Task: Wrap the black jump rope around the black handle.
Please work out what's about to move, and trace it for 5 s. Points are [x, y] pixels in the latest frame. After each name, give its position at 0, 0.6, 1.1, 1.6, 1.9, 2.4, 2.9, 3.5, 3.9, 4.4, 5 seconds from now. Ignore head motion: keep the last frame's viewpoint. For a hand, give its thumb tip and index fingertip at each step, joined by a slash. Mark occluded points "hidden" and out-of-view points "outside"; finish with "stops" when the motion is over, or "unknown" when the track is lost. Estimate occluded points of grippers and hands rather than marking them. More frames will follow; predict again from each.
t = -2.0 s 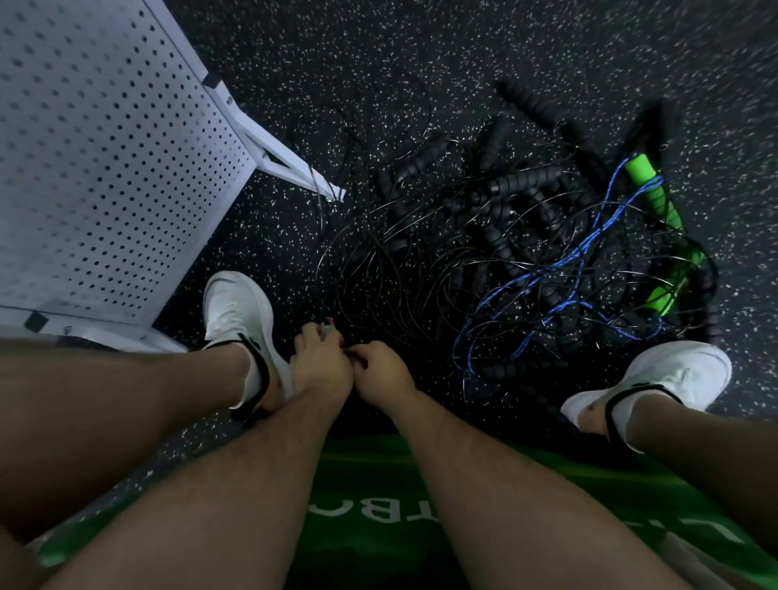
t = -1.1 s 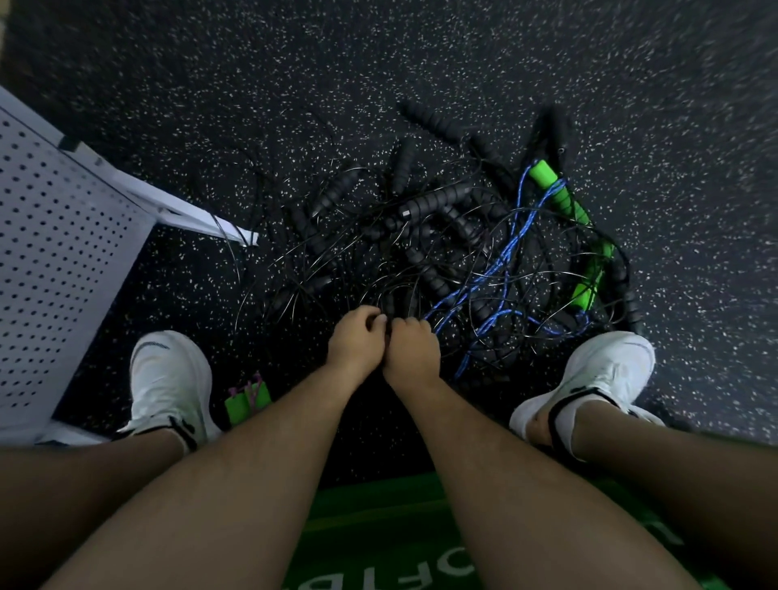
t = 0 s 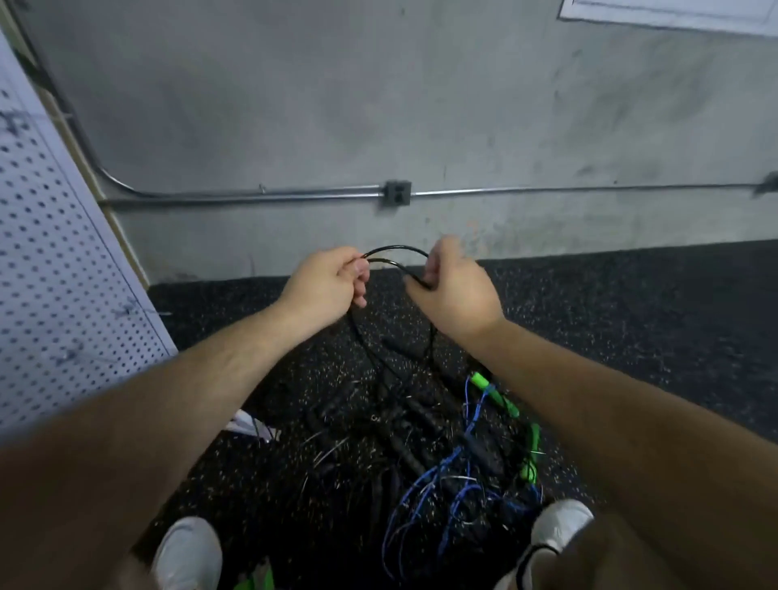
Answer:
black jump rope with foam handles: [389, 328] [355, 332] [344, 325] [349, 324] [368, 333] [384, 344] [366, 368] [360, 349] [369, 346] [375, 335] [350, 276]
left hand: [356, 259]/[365, 279] [269, 170]/[290, 185] [292, 157]/[315, 172] [360, 289]/[373, 292] [352, 258]/[363, 268] [326, 237]/[326, 249] [376, 289]/[381, 300] [371, 274]/[377, 269] [375, 283]/[379, 284] [379, 278]/[380, 278] [327, 226]/[326, 228]
right hand: [411, 272]/[433, 263] [369, 294]/[373, 306] [326, 303]/[327, 297] [354, 229]/[356, 249] [374, 234]/[375, 242] [386, 251]/[386, 261] [383, 229]/[379, 241] [366, 261]/[372, 274] [365, 250]/[381, 268] [383, 220]/[388, 247] [337, 318]/[377, 244]

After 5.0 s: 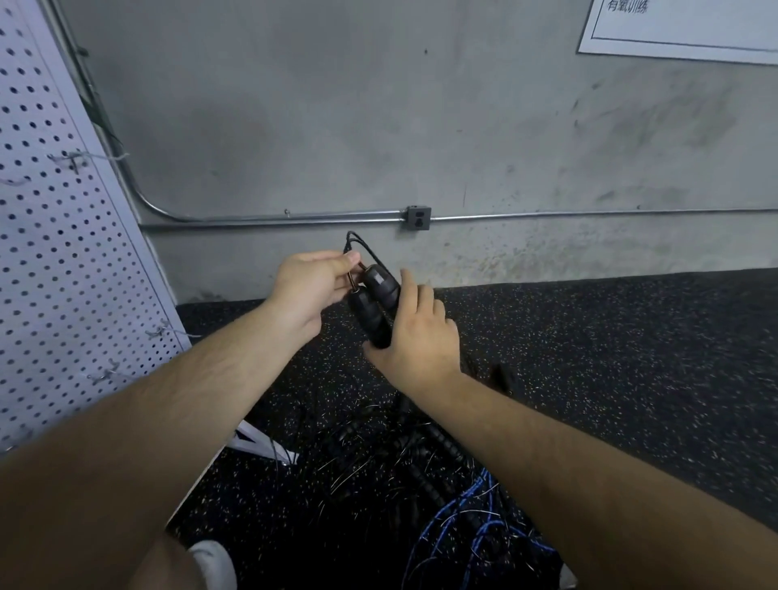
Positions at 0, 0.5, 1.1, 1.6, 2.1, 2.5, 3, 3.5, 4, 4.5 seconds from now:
black jump rope with foam handles: [378, 304] [367, 331] [382, 322] [381, 313] [375, 251] [332, 243] [350, 295] [372, 298] [375, 304] [383, 337]
left hand: [357, 255]/[355, 257] [343, 339]/[354, 275] [359, 344]/[363, 302] [370, 337]/[375, 273] [382, 273]/[364, 220] [339, 272]/[332, 220] [340, 324]/[349, 258] [373, 325]/[364, 261] [372, 329]/[362, 285] [380, 359]/[383, 314]
right hand: [364, 345]/[404, 273] [387, 360]/[377, 299] [380, 346]/[407, 294] [376, 339]/[395, 283] [309, 338]/[316, 314] [318, 321]/[332, 339] [383, 278]/[398, 314] [390, 297]/[409, 299] [406, 304]/[405, 293] [430, 312]/[428, 306]

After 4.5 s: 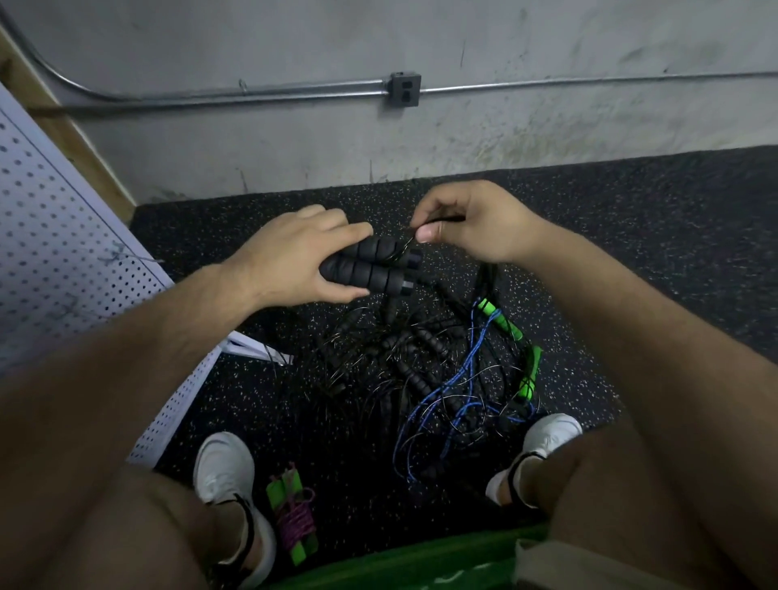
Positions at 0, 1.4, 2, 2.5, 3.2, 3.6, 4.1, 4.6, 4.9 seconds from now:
black jump rope with foam handles: [367, 265] [359, 264] [375, 227] [339, 214] [408, 268] [363, 222] [349, 235] [405, 282] [382, 242]
left hand: [365, 291]/[366, 236] [358, 289]/[359, 233] [382, 258]/[368, 197] [343, 246]/[325, 187] [402, 299]/[397, 235] [356, 252]/[340, 188] [341, 266]/[334, 206] [389, 314]/[397, 239] [368, 277]/[364, 200]
right hand: [420, 235]/[418, 227] [405, 213]/[409, 218] [389, 257]/[396, 283] [361, 269]/[373, 301] [430, 221]/[431, 235] [362, 267]/[364, 296] [385, 237]/[394, 269] [412, 225]/[414, 230] [383, 265]/[385, 287]

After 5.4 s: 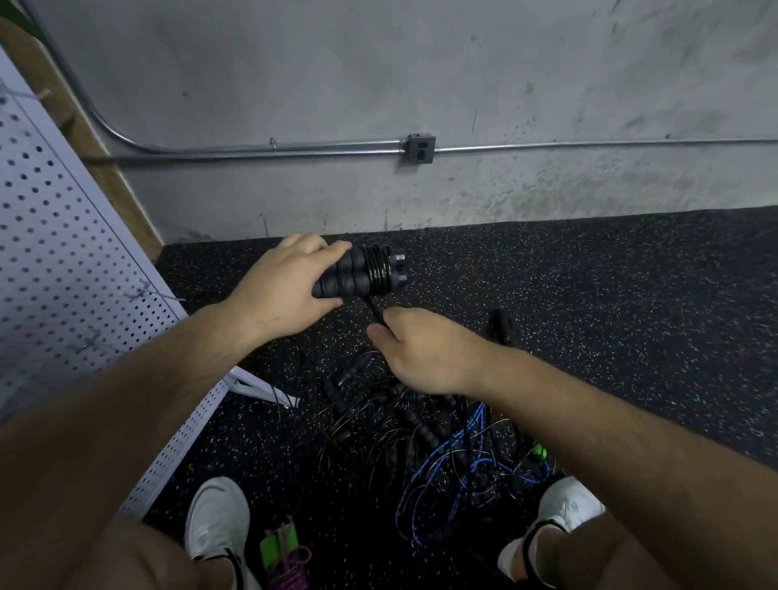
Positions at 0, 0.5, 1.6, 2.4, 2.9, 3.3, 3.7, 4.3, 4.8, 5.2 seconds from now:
black jump rope with foam handles: [359, 271] [390, 326] [335, 270] [427, 362] [373, 323] [366, 348] [413, 372] [344, 268] [322, 268] [331, 272]
left hand: [339, 303]/[345, 239] [367, 345]/[393, 297] [312, 296]/[324, 256] [397, 389]/[411, 340] [336, 347]/[340, 299] [335, 364]/[346, 326] [379, 390]/[385, 339] [337, 293]/[318, 276] [314, 288]/[308, 226] [313, 302]/[337, 250]
right hand: [366, 323]/[391, 349] [418, 271]/[429, 280] [363, 310]/[370, 339] [411, 294]/[424, 307] [343, 403]/[366, 427] [364, 378]/[398, 395] [403, 324]/[403, 321] [359, 331]/[350, 316] [355, 356]/[348, 286] [339, 366]/[342, 303]

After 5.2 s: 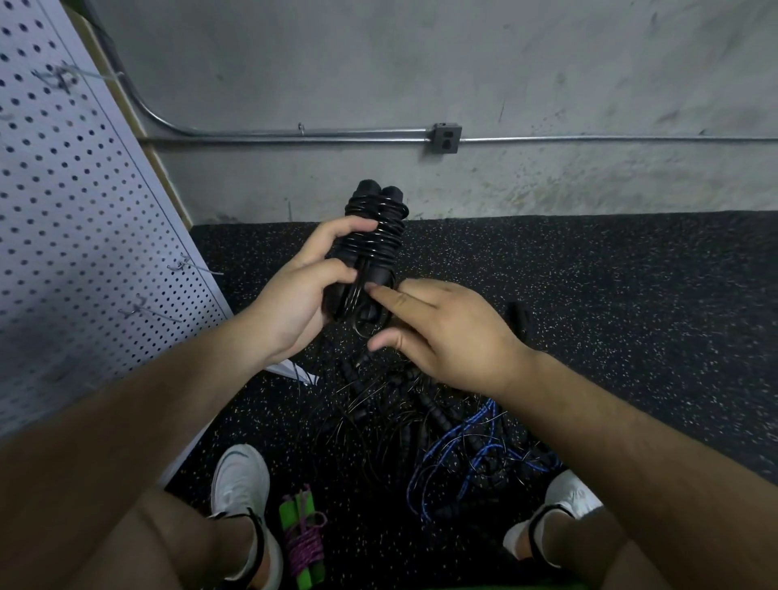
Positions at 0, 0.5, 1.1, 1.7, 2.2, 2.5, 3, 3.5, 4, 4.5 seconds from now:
black jump rope with foam handles: [368, 249] [370, 247] [369, 254] [379, 257] [383, 298] [380, 302] [386, 318] [381, 319] [347, 325] [325, 378]
left hand: [349, 277]/[374, 229] [351, 272]/[374, 222] [369, 278]/[376, 226] [381, 293]/[389, 234] [392, 326]/[392, 252] [386, 305]/[393, 285] [389, 271]/[398, 288] [386, 309]/[390, 292] [349, 314]/[341, 285] [332, 370]/[309, 359]
right hand: [373, 335]/[377, 279] [383, 302]/[393, 276] [384, 300]/[374, 276] [395, 287]/[395, 283] [378, 292]/[373, 275] [390, 271]/[395, 272] [398, 254]/[410, 263] [396, 271]/[399, 262] [356, 354]/[356, 299] [326, 402]/[344, 364]

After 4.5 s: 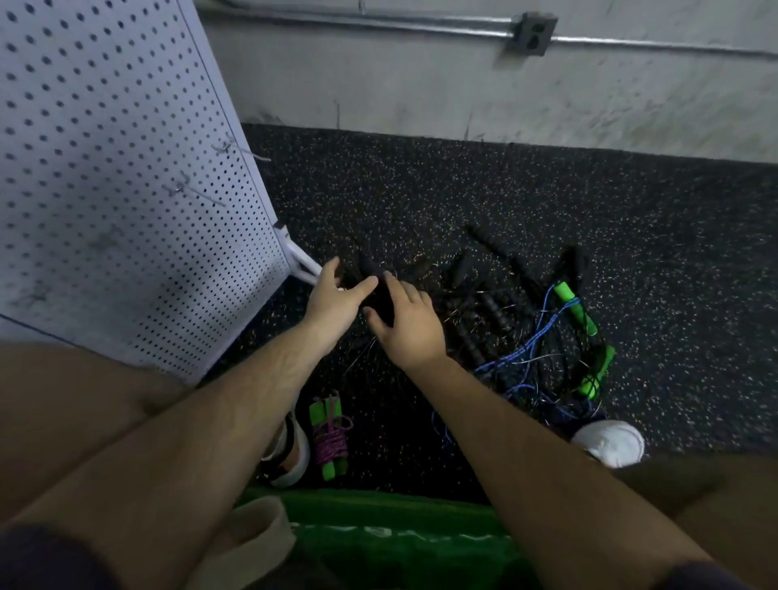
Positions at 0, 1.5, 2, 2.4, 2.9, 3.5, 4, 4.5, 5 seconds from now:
black jump rope with foam handles: hidden [384, 369] [388, 364] [413, 341] [460, 212] [493, 153] [510, 153] [509, 147] [490, 123]
left hand: [379, 281]/[353, 268] [380, 386]/[387, 379] [396, 383]/[394, 385] [413, 343]/[406, 358] [444, 134]/[439, 164] outside [520, 138]/[522, 134] [519, 81]/[527, 91] outside/[505, 1]
right hand: [368, 313]/[390, 278] [388, 395]/[390, 382] [394, 373]/[394, 368] [429, 312]/[428, 314] [480, 168]/[482, 191] [467, 186]/[466, 188] [529, 78]/[529, 101] [560, 95]/[543, 81] [464, 180]/[470, 181]

